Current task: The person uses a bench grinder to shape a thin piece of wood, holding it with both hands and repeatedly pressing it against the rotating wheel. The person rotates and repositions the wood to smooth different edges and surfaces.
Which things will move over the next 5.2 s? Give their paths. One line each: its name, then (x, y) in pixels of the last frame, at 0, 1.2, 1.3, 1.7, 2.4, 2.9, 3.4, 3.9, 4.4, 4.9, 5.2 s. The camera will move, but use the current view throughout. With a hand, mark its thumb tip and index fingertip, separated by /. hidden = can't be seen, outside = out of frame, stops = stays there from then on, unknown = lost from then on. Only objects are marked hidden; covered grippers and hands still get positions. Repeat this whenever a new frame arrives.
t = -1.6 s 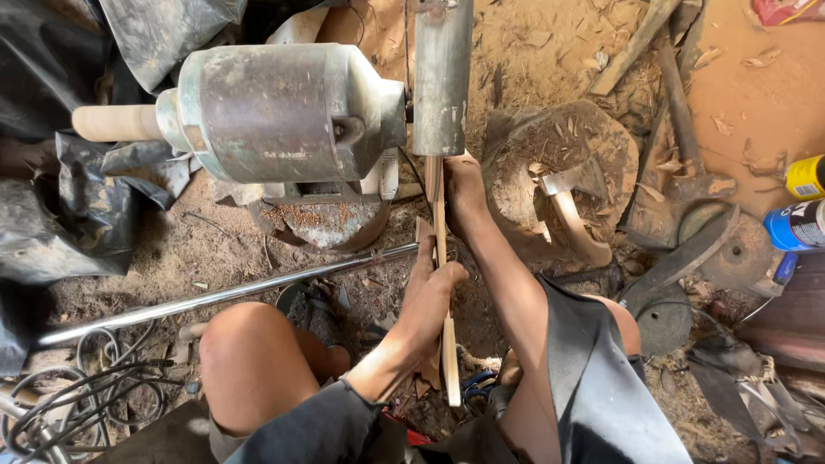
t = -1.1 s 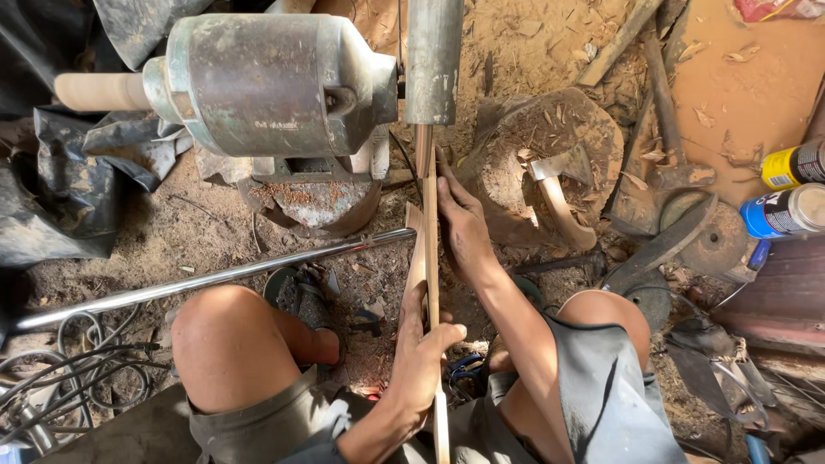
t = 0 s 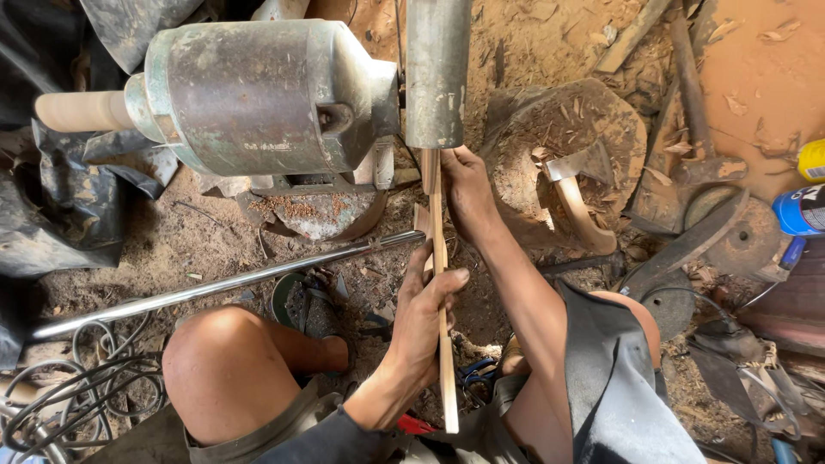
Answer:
thin flat blade-shaped wooden board: (441, 271) (483, 286) (475, 285) (457, 260) (443, 245) (447, 300) (449, 278) (449, 241) (445, 292) (493, 285) (522, 275)
left hand: (461, 279)/(435, 239) (502, 364)/(438, 291) (506, 352)/(441, 281) (488, 290)/(437, 238) (467, 255)/(441, 212) (476, 345)/(451, 284) (477, 306)/(447, 256) (474, 247)/(439, 207) (477, 339)/(444, 280) (463, 388)/(426, 296) (451, 364)/(453, 293)
right hand: (442, 146)/(427, 158) (524, 248)/(539, 188) (527, 231)/(530, 182) (476, 171)/(461, 149) (450, 144)/(431, 165) (456, 214)/(447, 180) (460, 185)/(450, 153) (450, 143)/(438, 160) (453, 208)/(445, 173) (542, 284)/(533, 232) (566, 281)/(571, 236)

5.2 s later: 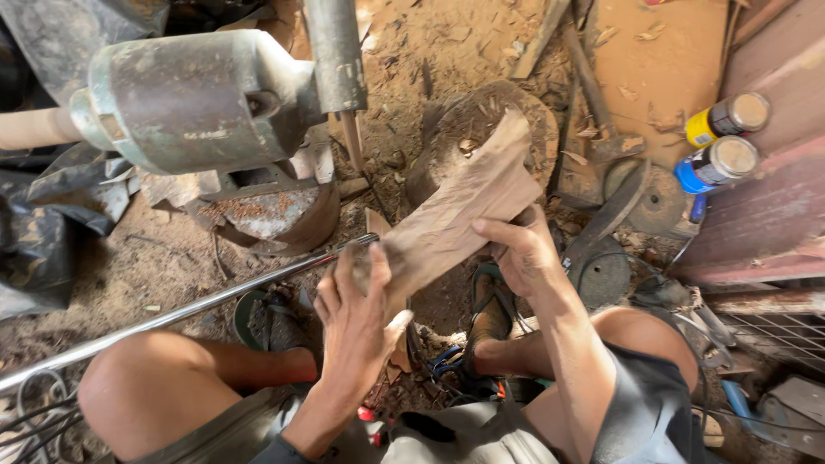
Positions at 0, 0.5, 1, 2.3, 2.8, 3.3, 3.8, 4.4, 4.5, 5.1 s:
thin flat blade-shaped wooden board: (445, 226) (463, 248) (447, 240) (394, 184) hidden hidden hidden hidden hidden (427, 172)
left hand: (398, 318)/(383, 243) (429, 249)/(438, 244) (434, 224)/(435, 213) (364, 191)/(375, 184) (358, 187)/(352, 175) (351, 189)/(370, 168) (346, 193)/(379, 165) (350, 189)/(385, 166) (349, 195)/(387, 174) (426, 278)/(420, 265)
right hand: (480, 224)/(482, 190) (506, 280)/(487, 236) (475, 208)/(445, 211) (383, 111)/(375, 113) (383, 82)/(372, 86) (386, 84)/(375, 87) (392, 86)/(379, 88) (390, 78)/(374, 81) (391, 85)/(375, 86) (460, 129)/(413, 120)

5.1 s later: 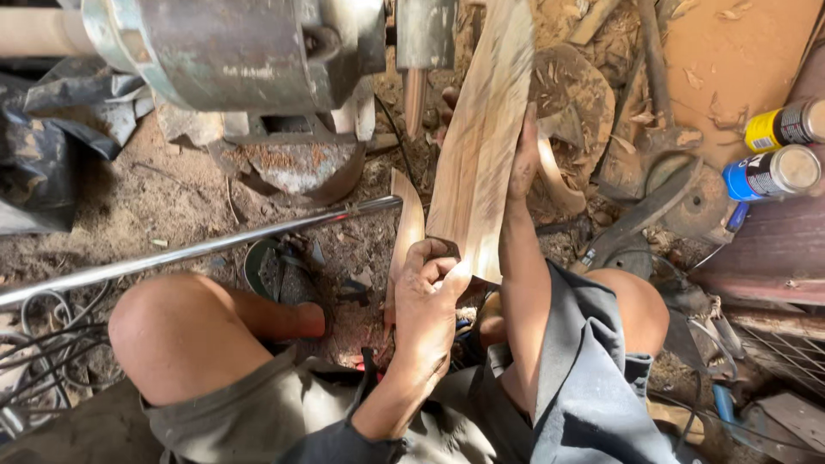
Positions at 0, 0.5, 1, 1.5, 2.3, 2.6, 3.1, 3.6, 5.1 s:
thin flat blade-shaped wooden board: (481, 155) (476, 141) (424, 140) (417, 148) (435, 236) (457, 231) (450, 234) (436, 215) (422, 238)
left hand: (466, 275)/(457, 257) (463, 213)/(457, 209) (412, 160)/(419, 154) (409, 183)/(420, 173) (411, 331)/(409, 309) (411, 339)/(393, 307) (420, 253)/(417, 241) (412, 217)/(425, 217) (408, 246)/(428, 257)
right hand: (526, 108)/(470, 91) (517, 102)/(468, 96) (424, 29)/(401, 35) (418, 65)/(398, 73) (477, 168)/(446, 176) (504, 190)/(494, 163) (497, 165)/(480, 150) (453, 142)/(439, 129) (440, 160)/(422, 145)

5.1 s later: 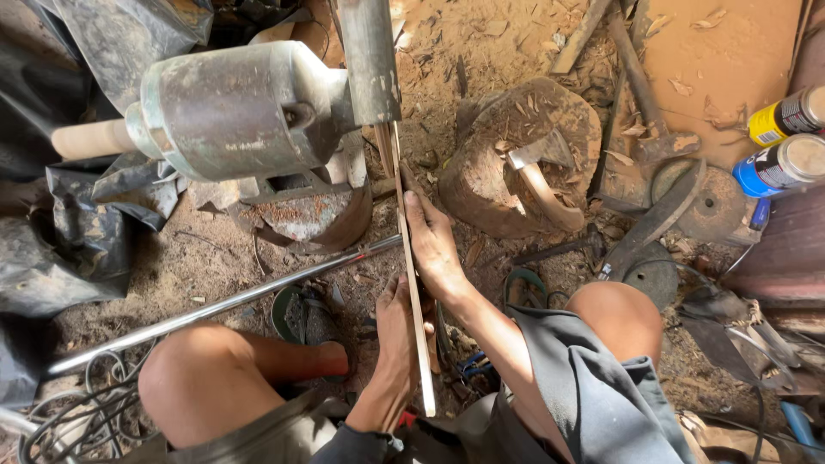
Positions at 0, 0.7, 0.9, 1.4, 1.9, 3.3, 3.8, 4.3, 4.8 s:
thin flat blade-shaped wooden board: (411, 271) (455, 299) (485, 266) (418, 346) (388, 361) (472, 348) (466, 324) (447, 318) (465, 241)
left hand: (401, 279)/(422, 288) (389, 345)/(387, 338) (333, 312)/(337, 291) (329, 307)/(329, 299) (334, 291)/(338, 284) (438, 382)/(442, 364) (453, 365)/(455, 326) (409, 327)/(429, 319) (474, 352)/(460, 307)
right hand: (414, 198)/(404, 186) (506, 253)/(507, 211) (564, 228)/(568, 211) (432, 387)/(442, 380) (369, 410)/(377, 401) (495, 301)/(470, 307) (473, 292)/(451, 299) (458, 310)/(463, 275) (484, 257)/(454, 281)

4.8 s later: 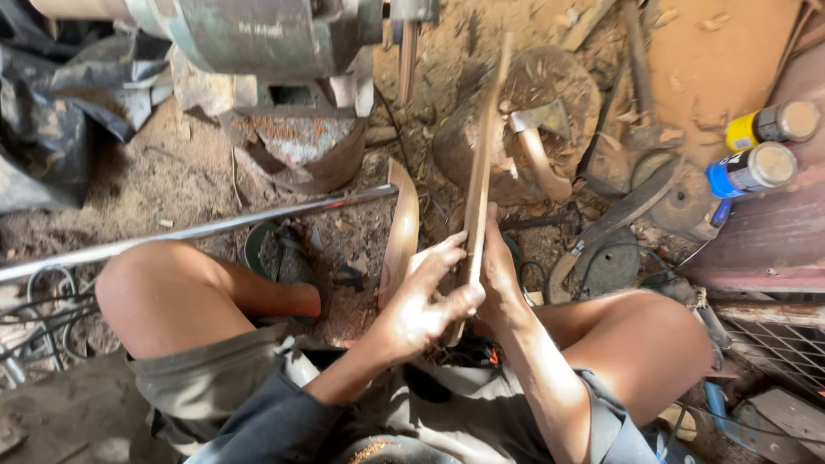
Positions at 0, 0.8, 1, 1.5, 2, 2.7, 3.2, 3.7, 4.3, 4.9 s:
thin flat blade-shaped wooden board: (483, 187) (465, 90) (468, 89) (512, 129) (510, 129) (442, 118) (438, 132) (437, 148) (437, 149) (436, 139)
left hand: (482, 292)/(471, 249) (452, 203)/(442, 170) (455, 210)/(446, 186) (468, 237)/(479, 239) (478, 243)/(472, 256) (451, 180)/(431, 149) (443, 161)/(432, 145) (443, 153)/(431, 139) (439, 194)/(423, 158) (440, 160)/(426, 147)
right hand: (496, 208)/(460, 229) (475, 112)/(461, 104) (471, 114)/(470, 104) (532, 150)/(528, 136) (526, 155)/(523, 133) (452, 111)/(433, 112) (444, 94)/(426, 100) (445, 98)/(432, 101) (439, 124)/(429, 116) (442, 102)/(432, 105)

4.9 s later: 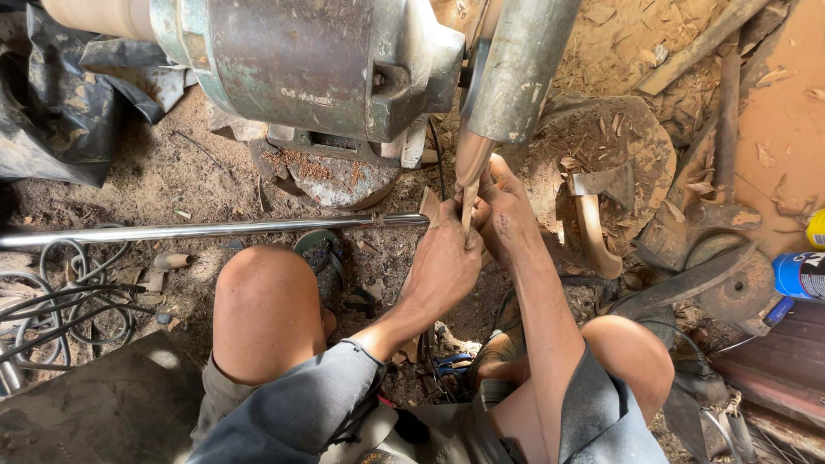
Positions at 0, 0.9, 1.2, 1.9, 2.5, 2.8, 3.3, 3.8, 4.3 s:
thin flat blade-shaped wooden board: (468, 206) (468, 216) (461, 232) (466, 216) (469, 212) (470, 208) (465, 221) (476, 219) (470, 215)
left hand: (468, 233)/(455, 209) (465, 259)/(447, 228) (457, 288)/(452, 254) (466, 263)/(446, 230) (474, 226)/(465, 211) (473, 224)/(461, 203) (468, 256)/(455, 232) (462, 288)/(454, 272) (468, 280)/(454, 241)
right hand: (483, 169)/(469, 163) (482, 187)/(465, 178) (471, 215)/(459, 187) (477, 189)/(462, 179) (483, 166)/(468, 165) (478, 160)/(469, 153) (482, 187)/(463, 185) (507, 196)/(483, 180) (487, 183)/(470, 157)

